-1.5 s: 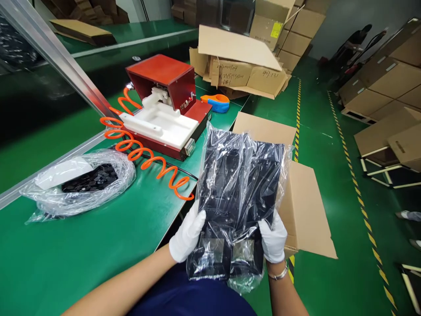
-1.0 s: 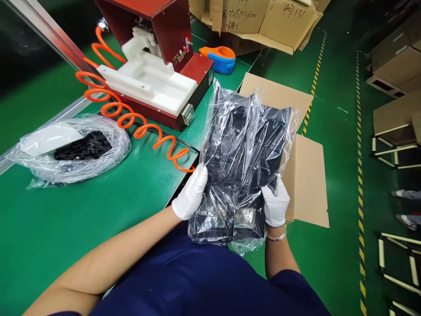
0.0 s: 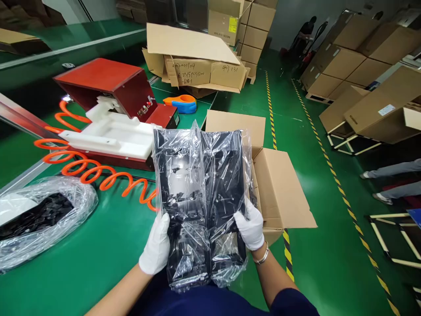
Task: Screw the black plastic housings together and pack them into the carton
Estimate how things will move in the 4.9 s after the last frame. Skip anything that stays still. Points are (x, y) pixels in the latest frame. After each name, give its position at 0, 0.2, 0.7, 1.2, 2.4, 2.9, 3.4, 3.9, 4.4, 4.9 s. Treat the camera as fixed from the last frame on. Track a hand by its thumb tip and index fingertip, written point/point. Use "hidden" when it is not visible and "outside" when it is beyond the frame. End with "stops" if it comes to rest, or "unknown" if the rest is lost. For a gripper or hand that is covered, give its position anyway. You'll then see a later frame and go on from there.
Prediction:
bagged black plastic housing: (184, 206) (185, 201) (186, 198) (189, 202) (207, 210) (219, 195) (218, 186) (210, 181) (210, 173) (208, 180)
bagged black plastic housing: (227, 202) (227, 200) (227, 198) (227, 201) (229, 180) hidden hidden hidden (229, 184) (218, 170)
left hand: (165, 212)/(168, 198) (166, 210)/(170, 197) (171, 201)/(175, 193) (175, 196)/(182, 188) (200, 191)/(205, 189) (208, 196)/(204, 190) (211, 212)/(212, 205) (204, 204)/(205, 199) (201, 199)/(203, 190) (201, 198)/(203, 189)
right hand: (235, 209)/(238, 192) (236, 207)/(237, 191) (237, 200)/(234, 187) (236, 199)/(234, 186) (219, 192)/(223, 186) unknown

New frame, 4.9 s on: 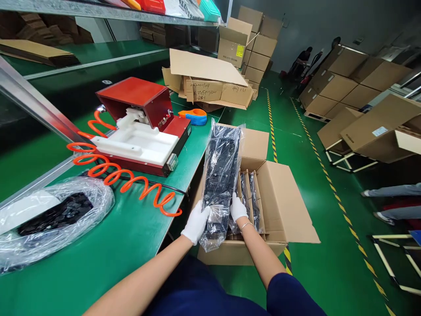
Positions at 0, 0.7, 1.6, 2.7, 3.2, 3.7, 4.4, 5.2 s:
bagged black plastic housing: (214, 189) (214, 192) (211, 190) (209, 204) (212, 194) stops
bagged black plastic housing: (222, 180) (227, 184) (218, 184) (222, 198) (216, 197) stops
bagged black plastic housing: hidden hidden hidden hidden (227, 189) (228, 198) (235, 197) (226, 200)
left hand: (210, 206)/(211, 197) (210, 207)/(212, 202) (210, 206)/(210, 198) (212, 204)/(210, 197) (217, 217)/(217, 211) (218, 226)/(218, 224) (207, 204)/(213, 192) (208, 215)/(218, 204)
right hand: (236, 204)/(234, 194) (229, 183)/(234, 168) (218, 205)/(220, 191) (232, 205)/(236, 190) (215, 211)/(227, 198) (223, 202)/(229, 200) (243, 209)/(240, 202) (235, 214)/(234, 204)

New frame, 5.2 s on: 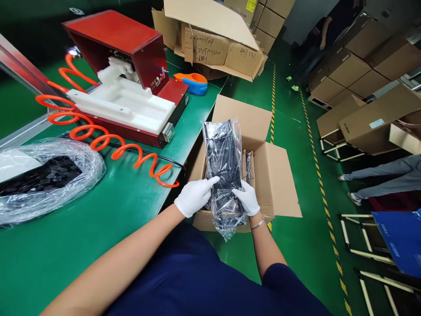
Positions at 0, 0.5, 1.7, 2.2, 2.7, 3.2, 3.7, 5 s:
bagged black plastic housing: (224, 176) (231, 170) (230, 177) hidden hidden hidden hidden hidden
bagged black plastic housing: (232, 168) (232, 168) (232, 168) (237, 175) (215, 177) (207, 182) (221, 178) (241, 178)
left hand: (206, 188)/(216, 179) (210, 198)/(222, 192) (211, 196)/(220, 188) (210, 193)/(219, 185) (201, 175)/(205, 163) (199, 176)/(206, 164) (205, 186)/(215, 179) (211, 199)/(221, 195)
right hand: (232, 189)/(231, 180) (236, 186)/(236, 176) (227, 178)/(230, 178) (240, 179)/(240, 173) (237, 189)/(235, 177) (234, 193)/(231, 180) (234, 189)/(234, 175) (247, 180)/(245, 169)

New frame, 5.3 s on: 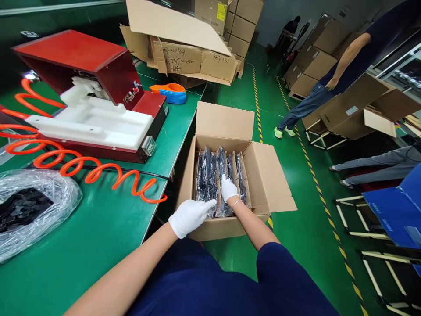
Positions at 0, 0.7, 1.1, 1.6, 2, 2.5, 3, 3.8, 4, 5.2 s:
bagged black plastic housing: hidden hidden (235, 178) (212, 191) (212, 194) (212, 192) (217, 189) (240, 177) hidden hidden
left hand: (203, 209)/(213, 203) (203, 210)/(213, 205) (202, 202)/(211, 194) (188, 189)/(197, 176) (186, 190)/(196, 175) (191, 194)/(202, 185) (203, 205)/(214, 199) (203, 208)/(215, 203) (204, 210)/(214, 205) (201, 205)/(211, 198)

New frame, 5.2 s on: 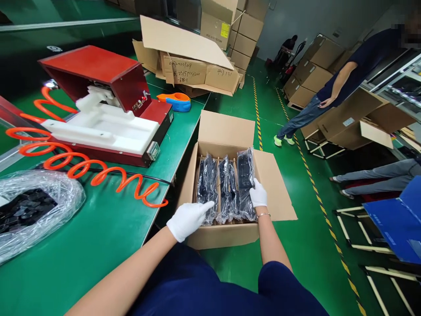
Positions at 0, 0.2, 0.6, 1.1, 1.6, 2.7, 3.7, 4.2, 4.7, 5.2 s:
bagged black plastic housing: (245, 183) (233, 184) (211, 194) (211, 198) (215, 191) (220, 183) (242, 190) hidden hidden hidden
left hand: (201, 211)/(211, 204) (196, 199)/(204, 188) (187, 196)/(198, 181) (186, 195)/(196, 181) (195, 204)/(208, 193) (204, 214)/(216, 209) (205, 220)/(215, 213) stops
right hand: (252, 189)/(252, 180) (243, 191)/(243, 180) (222, 202)/(220, 189) (223, 203)/(220, 191) (225, 199)/(225, 186) (229, 189)/(230, 179) (237, 192)/(241, 189) (220, 184)/(225, 178) (220, 182)/(226, 175) (198, 185)/(203, 175)

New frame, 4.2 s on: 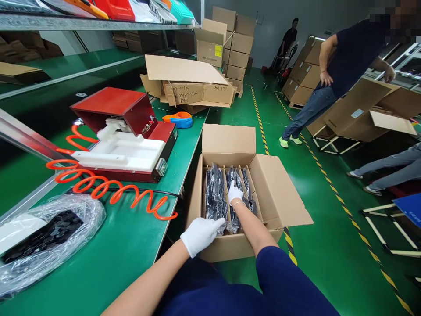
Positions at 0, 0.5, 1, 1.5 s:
right hand: (228, 192)/(233, 185) (228, 189)/(233, 182) (207, 195)/(211, 184) (212, 192)/(220, 184)

